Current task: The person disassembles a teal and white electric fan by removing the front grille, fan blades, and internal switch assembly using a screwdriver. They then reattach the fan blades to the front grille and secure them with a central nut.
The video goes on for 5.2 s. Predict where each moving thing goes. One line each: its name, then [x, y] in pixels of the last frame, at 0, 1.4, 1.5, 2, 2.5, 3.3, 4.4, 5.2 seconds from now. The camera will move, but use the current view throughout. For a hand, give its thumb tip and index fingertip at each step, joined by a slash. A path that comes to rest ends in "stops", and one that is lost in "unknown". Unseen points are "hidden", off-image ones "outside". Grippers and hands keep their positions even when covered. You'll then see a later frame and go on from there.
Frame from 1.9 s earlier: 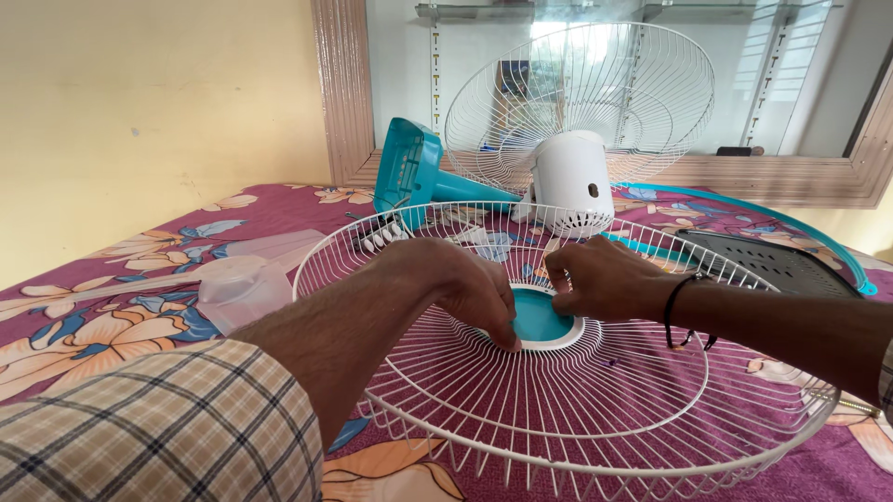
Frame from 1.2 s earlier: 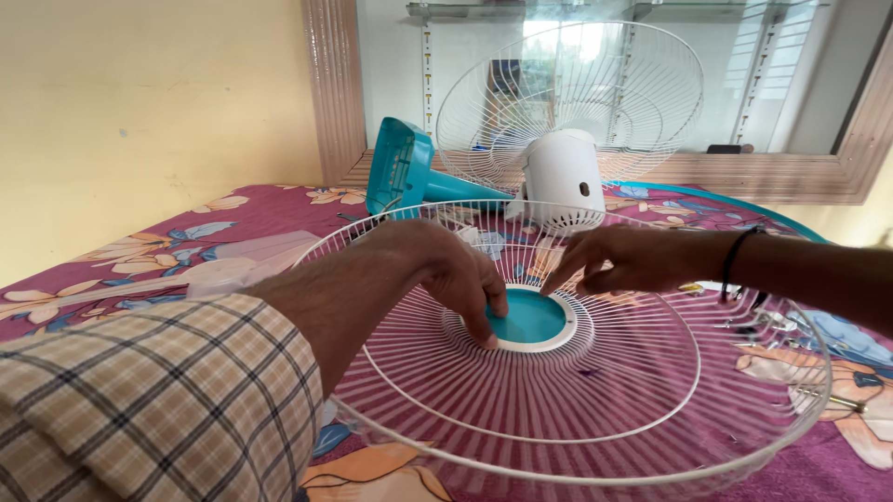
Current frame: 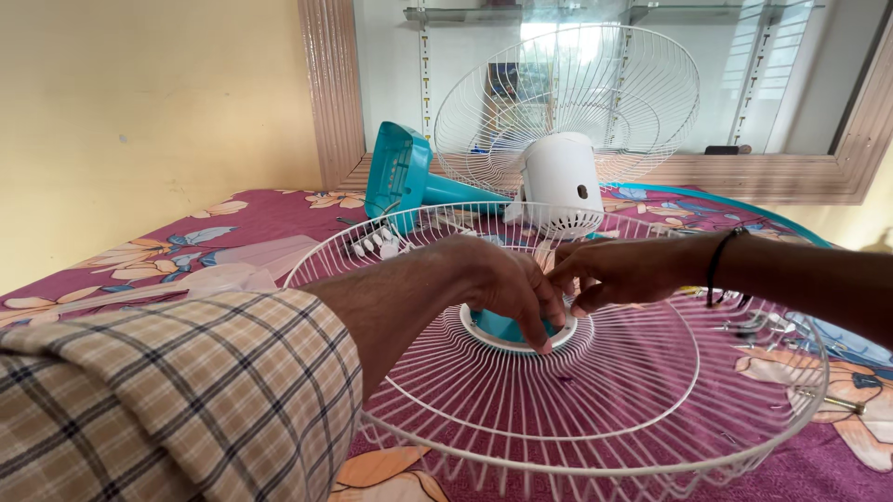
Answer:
white wire front grille with teal center cap: [519, 321] [520, 319] [520, 320] [516, 322] [517, 322] [554, 324] [554, 324] [525, 323]
left hand: [544, 355]/[561, 328] [546, 358]/[558, 329] [544, 355]/[559, 330] [548, 354]/[556, 332] [557, 349]/[547, 326] [683, 308]/[653, 257] [580, 309]/[559, 265] [546, 335]/[548, 299]
right hand: [577, 318]/[558, 305] [574, 320]/[550, 304] [576, 323]/[554, 308] [569, 321]/[552, 312] [587, 306]/[550, 281] [880, 290]/[864, 284] [774, 321]/[789, 332] [602, 289]/[602, 294]

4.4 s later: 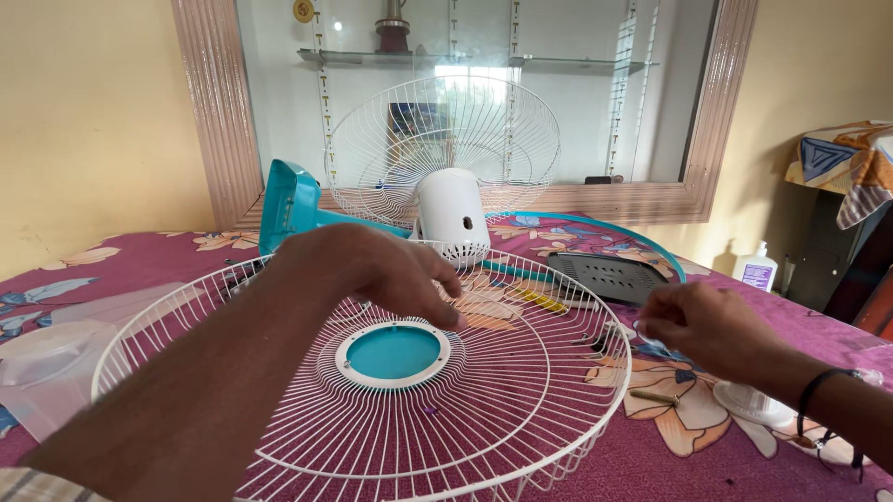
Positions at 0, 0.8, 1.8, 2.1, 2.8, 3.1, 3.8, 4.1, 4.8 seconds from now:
left hand: [457, 331]/[448, 291] [439, 358]/[447, 323] [440, 379]/[439, 328] [443, 379]/[441, 322] [445, 381]/[442, 340] [446, 379]/[443, 336] [444, 377]/[443, 335] [446, 377]/[445, 336] [447, 375]/[438, 342]
right hand: [634, 327]/[646, 336] [485, 311]/[489, 315] [463, 347]/[460, 344] [464, 347]/[456, 341] [465, 351]/[456, 349] [470, 350]/[456, 350] [464, 350]/[456, 349] [460, 357]/[451, 355] [464, 349]/[449, 339]

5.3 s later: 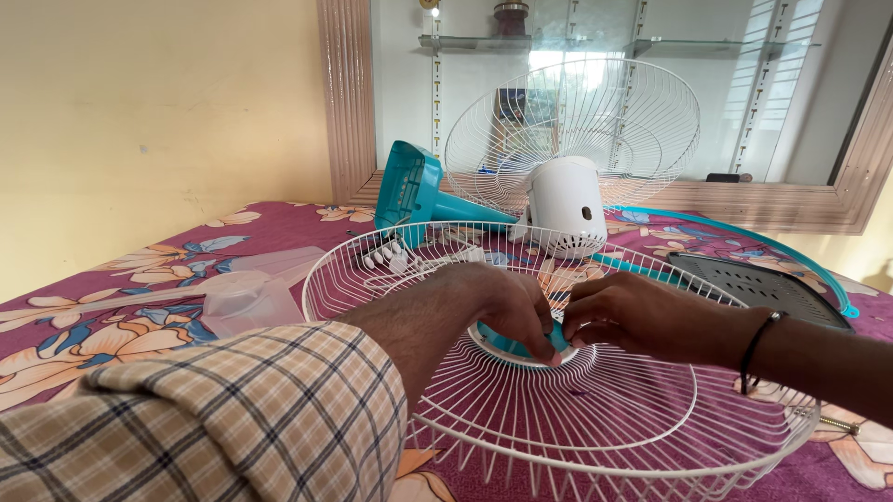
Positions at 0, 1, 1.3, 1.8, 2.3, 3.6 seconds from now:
right hand: [573, 348]/[564, 342] [593, 353]/[563, 343] [585, 338]/[546, 333] [586, 339]/[562, 335] [581, 346]/[566, 347] [581, 345]/[573, 344]

